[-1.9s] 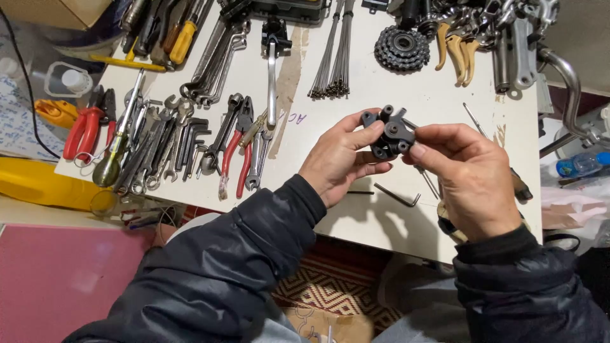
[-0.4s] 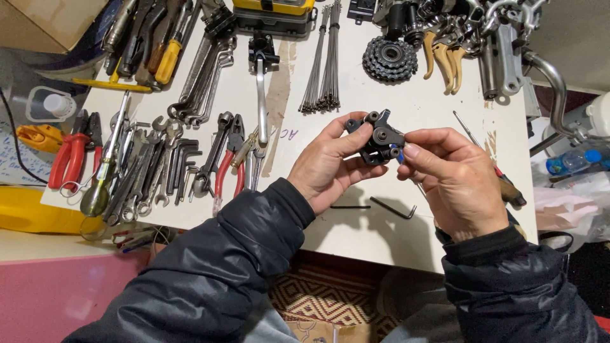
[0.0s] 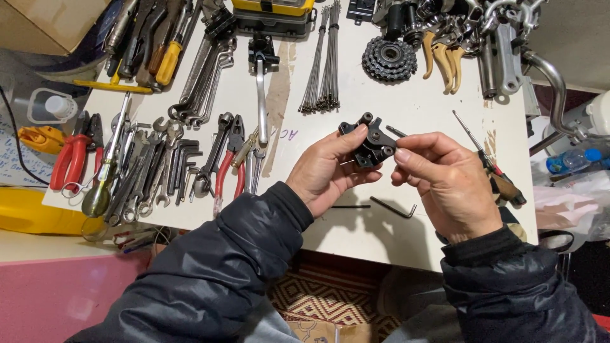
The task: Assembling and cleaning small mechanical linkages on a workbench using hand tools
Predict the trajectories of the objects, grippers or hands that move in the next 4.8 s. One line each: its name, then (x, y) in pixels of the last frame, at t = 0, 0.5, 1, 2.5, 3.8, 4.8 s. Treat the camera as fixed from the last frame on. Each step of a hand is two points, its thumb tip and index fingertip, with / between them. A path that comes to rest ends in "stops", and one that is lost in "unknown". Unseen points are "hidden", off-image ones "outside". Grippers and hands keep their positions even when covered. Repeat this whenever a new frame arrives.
black disc brake caliper: (370, 144) (369, 144) (360, 143) hidden (375, 160) (373, 168)
tan and black striped rag: (508, 224) (508, 224) (508, 224) (389, 182) (401, 223) (430, 186)
left hand: (364, 128)/(376, 140) (366, 126)/(380, 140) (355, 119)/(363, 136) (376, 139)/(401, 144) (381, 158)/(372, 177) (372, 128)/(377, 170)
right hand: (399, 156)/(400, 146) (392, 169)/(394, 156) (456, 147)/(456, 139) (399, 170)/(392, 159) (393, 188)/(396, 190) (452, 170)/(452, 156)

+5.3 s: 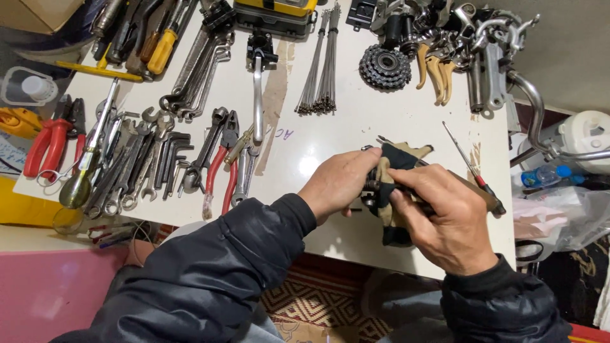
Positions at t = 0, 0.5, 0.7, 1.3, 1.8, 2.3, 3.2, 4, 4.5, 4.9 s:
black disc brake caliper: (371, 189) (383, 200) (380, 203) (386, 200) (380, 188) (379, 190) (370, 171) (377, 164) (389, 170) (391, 173)
tan and black striped rag: (396, 191) (399, 188) (396, 189) (395, 223) (399, 242) (397, 241) (417, 211) (401, 197) (436, 190) (413, 219)
left hand: (380, 145)/(387, 177) (388, 166)/(364, 188) (381, 174)/(367, 199) (388, 170)/(368, 197) (384, 174)/(364, 192) (381, 182)/(371, 200) (371, 149)/(375, 168) (386, 163)/(396, 160) (388, 163)/(396, 151) (391, 179)/(403, 159)
right hand: (395, 191)/(391, 172) (401, 197)/(397, 185) (401, 200)/(392, 186) (403, 197)/(397, 185) (400, 203)/(393, 198) (399, 206)/(392, 203) (443, 177)/(440, 165) (404, 183)/(405, 177) (462, 162)/(467, 155) (405, 191)/(416, 184)

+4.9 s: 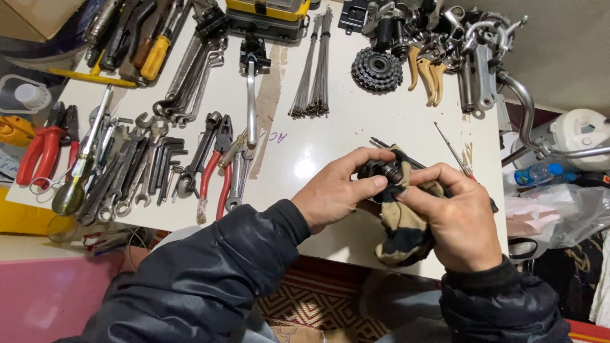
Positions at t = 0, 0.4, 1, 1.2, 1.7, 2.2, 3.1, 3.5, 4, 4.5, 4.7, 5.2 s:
black disc brake caliper: (383, 174) (385, 169) (379, 178) (380, 182) (379, 184) (381, 171) (377, 180) (383, 173) (380, 170) (374, 177) (377, 176) (366, 167)
tan and black striped rag: (406, 219) (426, 192) (401, 205) (403, 211) (403, 181) (415, 209) (400, 197) (401, 227) (396, 238) (401, 214) (399, 239) (407, 206)
left hand: (383, 179)/(394, 160) (390, 178)/(397, 149) (389, 187)/(397, 159) (384, 190)/(395, 166) (383, 194)/(393, 171) (387, 183)/(384, 160) (382, 190)/(383, 173) (380, 192)/(387, 170) (379, 186)/(384, 168) (386, 188)/(387, 173) (382, 189)/(388, 172) (375, 164)/(371, 141)
right hand: (397, 191)/(408, 184) (441, 173)/(444, 158) (408, 186)/(408, 180) (410, 188)/(413, 185) (403, 195)/(402, 189) (428, 178)/(428, 169) (408, 193)/(411, 179) (411, 187)/(413, 180) (420, 181)/(412, 178) (407, 190)/(411, 183) (411, 188)/(409, 183) (425, 177)/(426, 172)

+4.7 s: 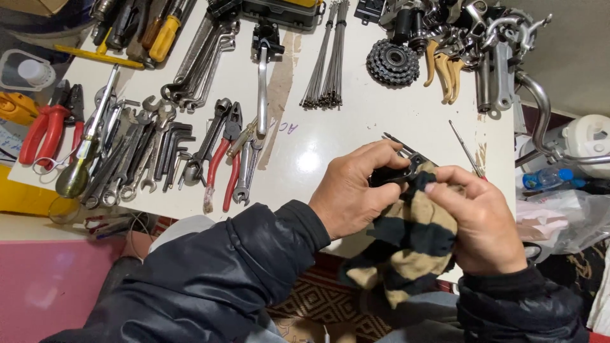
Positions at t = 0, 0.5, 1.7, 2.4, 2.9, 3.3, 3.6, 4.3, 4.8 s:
black disc brake caliper: (393, 173) (380, 163) (387, 162) (390, 155) (404, 156) (391, 163) (405, 162) (384, 151) (387, 156)
tan and black striped rag: (410, 238) (420, 205) (402, 205) (400, 225) (400, 238) (405, 216) (402, 237) (420, 197) (403, 205)
left hand: (397, 187)/(404, 170) (392, 161)/(387, 136) (397, 160)/(399, 150) (404, 162)/(399, 139) (413, 172)/(416, 136) (397, 153)/(400, 154) (413, 177)/(419, 142) (385, 143)/(391, 132) (386, 144)/(397, 142)
right hand: (425, 188)/(423, 182) (442, 176)/(443, 171) (409, 196)/(407, 190) (406, 188)/(410, 182) (425, 179)/(423, 177) (412, 191)/(413, 182) (416, 183)/(418, 179) (454, 168)/(451, 158) (405, 186)/(406, 176)

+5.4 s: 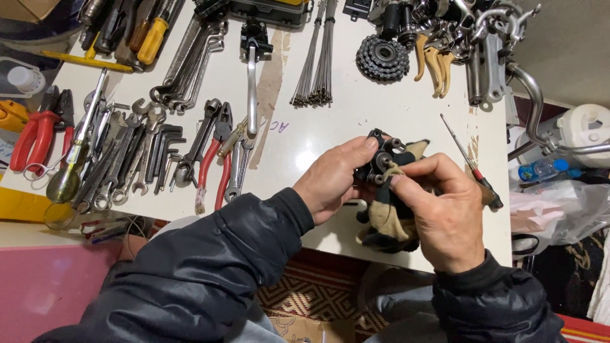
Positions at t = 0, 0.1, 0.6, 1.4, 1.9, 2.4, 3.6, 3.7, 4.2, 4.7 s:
black disc brake caliper: (379, 159) (379, 160) (385, 161) (371, 156) (369, 153) (366, 147) (368, 150) (364, 150) (362, 149) (333, 138)
tan and black striped rag: (393, 210) (389, 211) (386, 210) (398, 191) (384, 213) (379, 199) (392, 212) (410, 205) (459, 209) (465, 210)
left hand: (374, 139)/(395, 144) (375, 142)/(392, 149) (375, 142)/(397, 146) (361, 119)/(390, 143) (379, 138)/(369, 153) (384, 136)/(378, 146) (369, 132)/(392, 160) (364, 126)/(380, 149) (363, 124)/(376, 138) (351, 123)/(343, 134)
right hand: (394, 177)/(399, 178) (395, 174)/(402, 178) (405, 170)/(405, 169) (419, 163)/(426, 156) (392, 176)/(398, 168) (394, 175)/(400, 170) (406, 179)/(413, 161) (429, 171)/(432, 158) (459, 190)/(458, 179) (417, 164)/(417, 156)

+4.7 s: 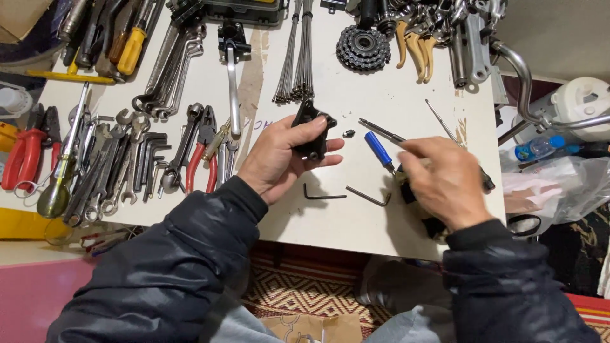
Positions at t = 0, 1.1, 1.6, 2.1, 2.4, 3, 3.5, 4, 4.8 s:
black disc brake caliper: (311, 131) (284, 150) (305, 158) (320, 158) (323, 158) (331, 161) (314, 139) (304, 142) (310, 138)
small black adjuster screw: (349, 133) (335, 126) (312, 134) (319, 140) (325, 141) (335, 145) (343, 136) (334, 139) (334, 142)
left hand: (326, 115)/(321, 127) (302, 168)/(292, 140) (310, 176)/(304, 144) (321, 175)/(317, 143) (325, 182)/(322, 146) (341, 189)/(334, 149) (309, 123)/(332, 139) (291, 118)/(321, 128) (316, 133)/(320, 131)
right hand: (402, 151)/(402, 144) (345, 135)/(338, 124) (327, 140)/(334, 127) (328, 144)/(341, 135) (333, 144)/(344, 135) (345, 146)/(357, 141) (358, 136)/(364, 136) (350, 142)/(356, 138) (352, 143)/(355, 133)

